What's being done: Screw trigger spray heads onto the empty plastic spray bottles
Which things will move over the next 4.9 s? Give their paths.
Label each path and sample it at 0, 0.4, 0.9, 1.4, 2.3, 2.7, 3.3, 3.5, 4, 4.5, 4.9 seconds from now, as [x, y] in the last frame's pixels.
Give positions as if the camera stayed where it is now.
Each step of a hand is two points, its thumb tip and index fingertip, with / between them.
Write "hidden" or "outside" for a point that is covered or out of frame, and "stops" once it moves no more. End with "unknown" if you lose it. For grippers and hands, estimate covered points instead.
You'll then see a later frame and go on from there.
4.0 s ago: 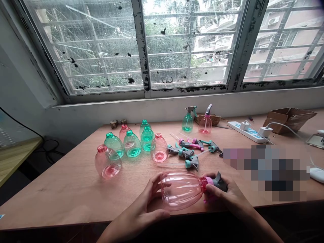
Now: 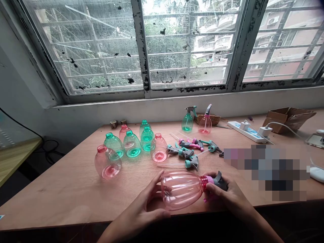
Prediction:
left hand: [167, 214]/[163, 172] [167, 217]/[161, 170] [166, 209]/[162, 171] [168, 204]/[165, 170] [168, 211]/[165, 172] [168, 212]/[166, 172] [167, 211]/[162, 170] [168, 216]/[162, 171] [167, 213]/[161, 170] stops

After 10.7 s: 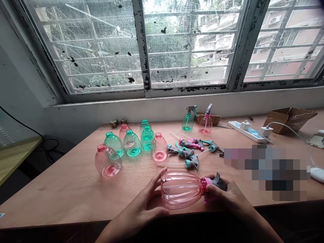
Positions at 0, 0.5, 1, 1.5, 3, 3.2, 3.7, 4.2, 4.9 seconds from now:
left hand: [166, 212]/[164, 171] [165, 210]/[162, 171] [165, 207]/[161, 171] [165, 207]/[163, 171] [165, 211]/[164, 173] [165, 213]/[163, 172] [168, 217]/[166, 172] [167, 217]/[164, 173] [176, 219]/[169, 177]
right hand: [204, 185]/[202, 187] [203, 185]/[202, 187] [203, 186]/[201, 187] [205, 184]/[202, 186] [204, 186]/[202, 188] [205, 185]/[203, 189] [205, 189]/[200, 181] [210, 181]/[199, 180] [209, 167]/[196, 169]

